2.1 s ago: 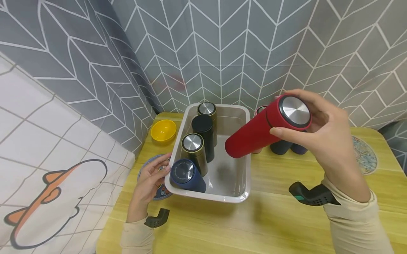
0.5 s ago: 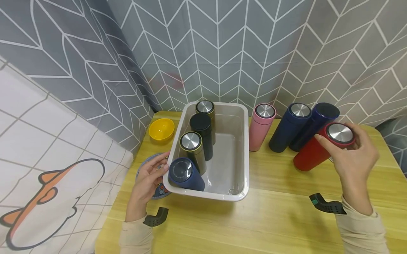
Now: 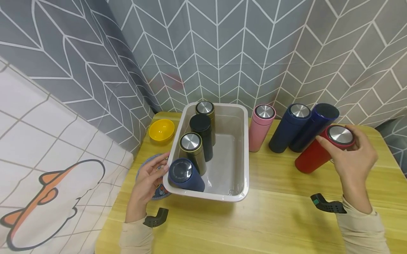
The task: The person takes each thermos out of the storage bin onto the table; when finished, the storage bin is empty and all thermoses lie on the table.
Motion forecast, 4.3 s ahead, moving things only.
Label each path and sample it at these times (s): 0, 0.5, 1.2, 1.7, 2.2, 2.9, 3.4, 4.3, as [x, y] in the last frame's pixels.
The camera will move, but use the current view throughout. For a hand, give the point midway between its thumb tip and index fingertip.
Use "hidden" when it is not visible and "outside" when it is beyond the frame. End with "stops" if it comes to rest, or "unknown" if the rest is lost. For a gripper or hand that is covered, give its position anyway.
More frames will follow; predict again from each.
right hand: [328, 133] [330, 133] [334, 133] [315, 131] [254, 150] [196, 173] [181, 175] [171, 174]

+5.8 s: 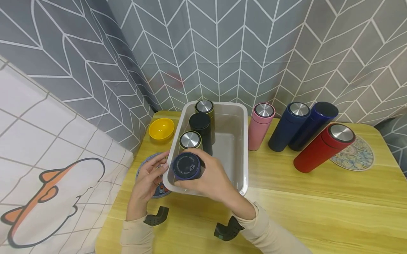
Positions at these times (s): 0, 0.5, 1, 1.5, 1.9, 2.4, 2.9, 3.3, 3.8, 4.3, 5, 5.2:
matte blue thermos with black end: [187, 169] [198, 165] [208, 163] [226, 156] [241, 149] [261, 142] [274, 139] [286, 138] [291, 140] [291, 146] stops
right hand: [177, 170] [187, 165] [200, 159] [222, 150] [242, 140] [266, 130] [281, 124] [297, 123] [300, 125] [294, 131] stops

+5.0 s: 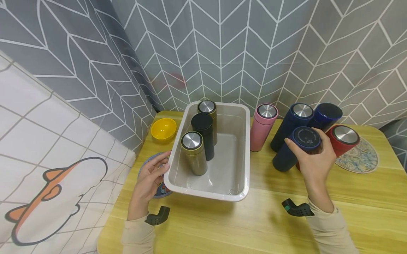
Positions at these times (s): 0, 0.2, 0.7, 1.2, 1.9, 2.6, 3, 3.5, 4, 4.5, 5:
right hand: [298, 135] [299, 135] [301, 134] [302, 132] [301, 132] [302, 134] [295, 130] [257, 133] [228, 139] [205, 141] [199, 142]

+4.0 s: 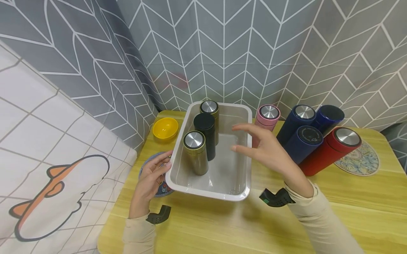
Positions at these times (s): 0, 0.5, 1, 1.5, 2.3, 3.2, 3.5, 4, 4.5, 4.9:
gold thermos: [196, 152] [196, 152] [196, 152] [194, 153] [195, 154] [197, 156] [199, 156] [200, 159] [203, 155] [210, 148]
right hand: [231, 138] [208, 141] [201, 142] [193, 143] [189, 146] [190, 152] [191, 151] [193, 152] [197, 149] [207, 139]

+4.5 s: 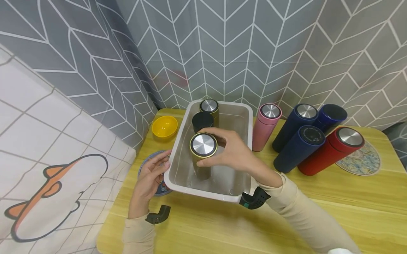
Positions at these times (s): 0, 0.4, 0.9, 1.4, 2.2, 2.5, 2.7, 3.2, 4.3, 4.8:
gold thermos: [203, 155] [210, 148] [231, 141] [262, 137] [294, 138] [297, 139] [290, 141] [276, 146] [267, 147] [269, 147]
right hand: [196, 149] [207, 139] [231, 130] [269, 122] [305, 118] [302, 119] [293, 123] [276, 130] [263, 134] [264, 134]

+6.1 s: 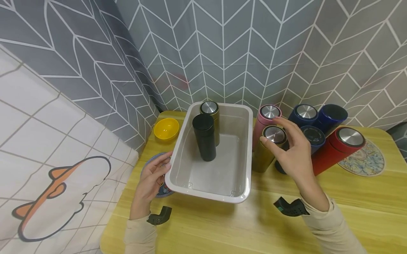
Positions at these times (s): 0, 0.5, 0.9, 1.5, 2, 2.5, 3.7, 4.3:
black thermos: [205, 137] [205, 137] [205, 137] [205, 137] [204, 137] [205, 138] [209, 142] [217, 140]
right hand: [266, 130] [237, 130] [220, 129] [206, 124] [200, 125] [199, 127] [203, 131] [213, 128]

